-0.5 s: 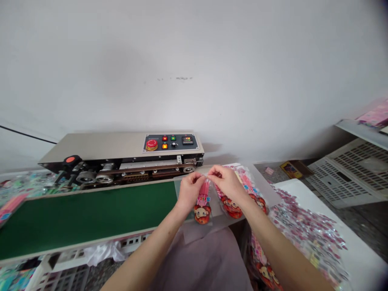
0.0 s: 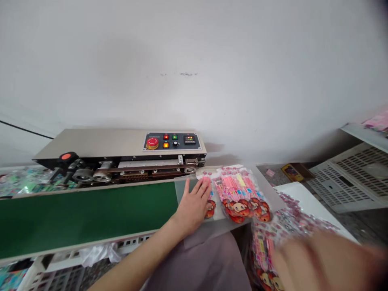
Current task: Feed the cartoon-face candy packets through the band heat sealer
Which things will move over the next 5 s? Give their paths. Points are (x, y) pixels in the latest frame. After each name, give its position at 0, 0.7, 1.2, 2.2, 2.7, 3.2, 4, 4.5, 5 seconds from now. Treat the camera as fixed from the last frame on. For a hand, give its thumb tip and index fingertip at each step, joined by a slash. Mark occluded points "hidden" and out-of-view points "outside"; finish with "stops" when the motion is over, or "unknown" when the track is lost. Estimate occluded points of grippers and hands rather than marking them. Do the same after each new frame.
cartoon-face candy packet: (207, 197) (169, 198) (97, 208) hidden hidden hidden hidden hidden hidden
cartoon-face candy packet: hidden (228, 197) (215, 197) (125, 204) hidden hidden hidden hidden hidden
cartoon-face candy packet: hidden hidden hidden (220, 198) (211, 197) (191, 196) (71, 215) (71, 215) hidden
cartoon-face candy packet: hidden hidden hidden hidden hidden (218, 194) (210, 200) (209, 209) (209, 199)
left hand: (210, 202)/(212, 186) (189, 198)/(191, 185) (214, 201)/(215, 186) (223, 208)/(223, 190) (214, 206)/(216, 190) (194, 202)/(194, 186) (209, 183)/(208, 179) (210, 182)/(211, 187) (211, 202)/(214, 188)
right hand: (249, 227)/(246, 239) (230, 201)/(226, 187) (228, 196)/(222, 183) (228, 194)/(219, 182) (223, 181)/(211, 174) (216, 197)/(216, 182) (211, 180)/(214, 178) (212, 178)/(211, 182) (210, 168)/(206, 172)

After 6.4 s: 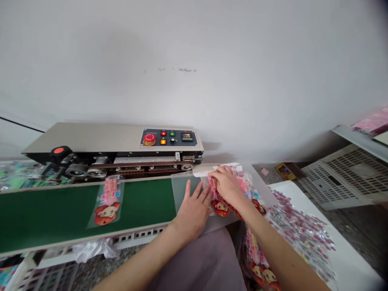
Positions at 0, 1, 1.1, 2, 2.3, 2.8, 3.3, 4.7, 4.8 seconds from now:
cartoon-face candy packet: (218, 196) (209, 190) (209, 190) (169, 193) (127, 200) (127, 200) hidden hidden hidden
cartoon-face candy packet: hidden hidden hidden (208, 191) (209, 193) (202, 206) (197, 212) (195, 192) (190, 191)
left hand: (214, 208)/(215, 193) (198, 198)/(203, 185) (199, 195)/(203, 182) (187, 193)/(190, 182) (204, 193)/(206, 183) (203, 181)/(204, 176) (206, 183)/(202, 189) (203, 198)/(201, 182) (197, 196)/(195, 181)
right hand: (217, 178)/(208, 177) (227, 194)/(221, 184) (226, 197)/(221, 185) (206, 192)/(204, 181) (213, 181)/(209, 177) (209, 178)/(208, 178) (209, 184)/(208, 183) (222, 197)/(221, 184) (214, 196)/(214, 184)

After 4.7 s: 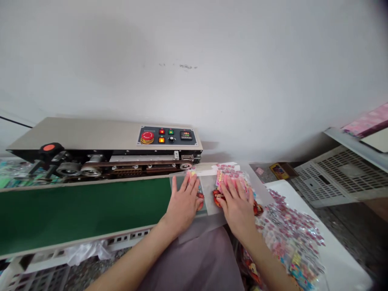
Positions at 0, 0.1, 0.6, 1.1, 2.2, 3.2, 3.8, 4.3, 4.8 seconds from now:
cartoon-face candy packet: (194, 192) (189, 190) (125, 198) (125, 198) hidden hidden hidden hidden hidden
cartoon-face candy packet: hidden hidden (218, 190) (221, 193) (192, 231) (203, 194) (197, 193) (160, 192) (85, 204)
left hand: (202, 197)/(200, 181) (196, 196)/(194, 181) (209, 196)/(213, 185) (213, 191)/(215, 185) (204, 192)/(199, 204) (205, 195)/(207, 182) (201, 195)/(201, 179) (183, 193)/(182, 179) (198, 194)/(201, 183)
right hand: (220, 196)/(220, 184) (212, 195)/(213, 183) (224, 190)/(226, 175) (223, 177)/(224, 169) (209, 193)/(203, 186) (214, 170)/(210, 166) (215, 186)/(216, 173) (203, 176)/(207, 164) (208, 183)/(212, 172)

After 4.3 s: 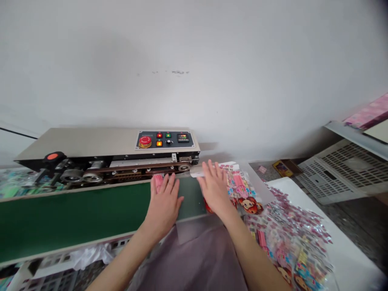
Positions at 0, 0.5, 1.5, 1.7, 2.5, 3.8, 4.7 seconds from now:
cartoon-face candy packet: (160, 194) (88, 208) hidden hidden hidden hidden hidden
cartoon-face candy packet: (212, 192) (204, 191) (150, 198) (150, 198) (150, 198) hidden hidden
cartoon-face candy packet: hidden hidden (204, 192) (205, 194) (177, 194) hidden hidden
left hand: (182, 194)/(181, 181) (197, 195)/(200, 184) (199, 196)/(203, 182) (209, 200)/(210, 182) (185, 197)/(183, 182) (209, 205)/(209, 187) (210, 203)/(207, 186)
right hand: (202, 177)/(205, 165) (207, 184)/(211, 173) (222, 190)/(215, 177) (218, 190)/(216, 177) (200, 185)/(202, 172) (213, 177)/(203, 176) (226, 185)/(223, 176)

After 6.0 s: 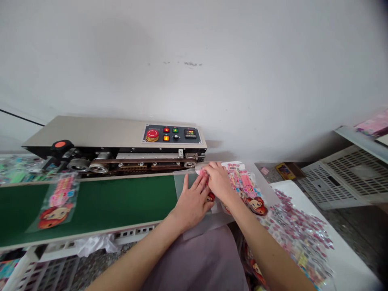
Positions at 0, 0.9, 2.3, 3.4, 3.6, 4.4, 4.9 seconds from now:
cartoon-face candy packet: (206, 189) (157, 192) hidden hidden hidden hidden hidden
cartoon-face candy packet: hidden (207, 192) (48, 204) hidden hidden hidden hidden
cartoon-face candy packet: hidden hidden (208, 189) (131, 195) (131, 195) hidden hidden
cartoon-face candy packet: hidden hidden hidden (219, 187) (218, 189) (210, 212) (210, 216)
left hand: (215, 202)/(213, 183) (208, 195)/(206, 180) (215, 202)/(214, 184) (223, 195)/(222, 181) (223, 201)/(223, 185) (213, 183)/(212, 188) (211, 191)/(206, 194)
right hand: (211, 172)/(203, 170) (226, 186)/(224, 175) (212, 174)/(204, 172) (230, 178)/(226, 170) (224, 173)/(220, 169) (224, 182)/(222, 184) (217, 187)/(216, 194)

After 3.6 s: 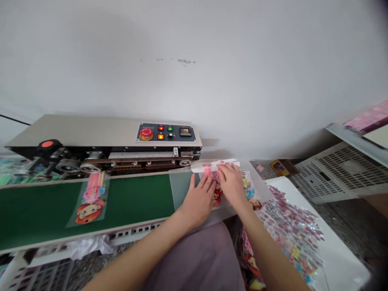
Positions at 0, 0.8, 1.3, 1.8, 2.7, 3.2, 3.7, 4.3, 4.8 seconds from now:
cartoon-face candy packet: (212, 186) (203, 209) (203, 213) (200, 211) (185, 185) (117, 198) (117, 198) hidden hidden
cartoon-face candy packet: hidden hidden hidden hidden (207, 185) (206, 190) (206, 187) (196, 228) (203, 191)
left hand: (218, 198)/(217, 182) (206, 181)/(205, 185) (204, 188)/(199, 192) (199, 181)/(199, 183) (194, 192)/(191, 177) (203, 189)/(202, 178) (197, 181)/(203, 176) (201, 194)/(197, 197) (202, 191)/(207, 177)
right hand: (218, 170)/(214, 166) (217, 179)/(216, 181) (210, 184)/(209, 191) (206, 181)/(205, 185) (207, 187)/(208, 175) (210, 168)/(208, 168) (215, 169)/(215, 163) (205, 195)/(203, 192) (207, 165)/(204, 168)

